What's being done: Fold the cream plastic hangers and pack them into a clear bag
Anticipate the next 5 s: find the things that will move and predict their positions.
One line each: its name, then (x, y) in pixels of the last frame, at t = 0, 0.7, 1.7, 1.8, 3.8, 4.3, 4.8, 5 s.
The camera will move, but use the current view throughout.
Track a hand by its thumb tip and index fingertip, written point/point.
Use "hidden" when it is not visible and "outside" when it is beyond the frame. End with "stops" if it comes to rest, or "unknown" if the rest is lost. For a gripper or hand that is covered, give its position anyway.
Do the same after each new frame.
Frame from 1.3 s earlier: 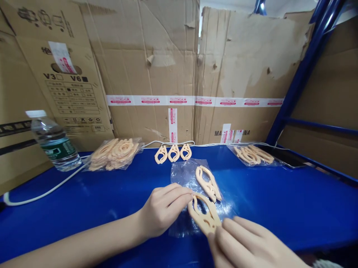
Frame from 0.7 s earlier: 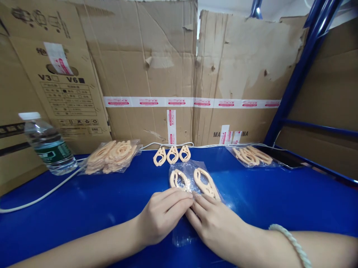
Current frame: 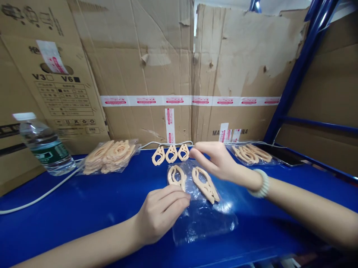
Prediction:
cream folding hanger: (183, 153) (184, 152) (207, 223) (199, 208) (175, 178) stops
cream folding hanger: (171, 154) (171, 154) (171, 154) (171, 154) (219, 236) (199, 180) stops
clear plastic bag: (199, 203) (200, 202) (198, 201) (197, 200) (193, 201) (191, 200) (197, 199) (197, 198)
right hand: (194, 154)/(193, 163) (191, 152)/(186, 151) (220, 257)/(221, 267) (201, 247)/(206, 254) outside/(237, 251) (207, 199)/(207, 202) (184, 152)/(179, 155) (166, 151)/(156, 152)

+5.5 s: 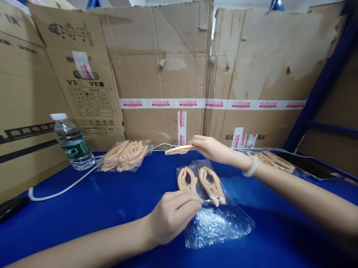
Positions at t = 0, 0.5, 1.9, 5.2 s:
cream folding hanger: (179, 150) (226, 229) (194, 191) hidden
clear plastic bag: (213, 204) (208, 203) (202, 189) (129, 146)
left hand: (196, 208)/(203, 212) (195, 200)/(201, 203) (197, 205)/(197, 202) (118, 136)/(117, 134)
right hand: (193, 147)/(188, 149) outside (226, 192)/(234, 200) unknown

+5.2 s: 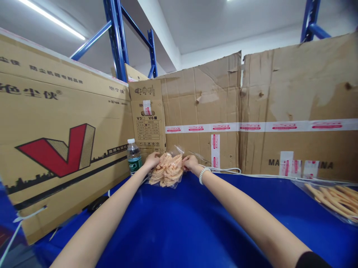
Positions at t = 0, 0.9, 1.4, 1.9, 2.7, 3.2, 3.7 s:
clear bag of cream hangers: (335, 199) (335, 199) (335, 199) (335, 199) (355, 200) (341, 205) (281, 213)
left hand: (163, 154)/(162, 153) (164, 165)/(166, 155) (164, 162)/(161, 155) (169, 171)/(172, 159) outside outside/(357, 223) (263, 226)/(264, 222)

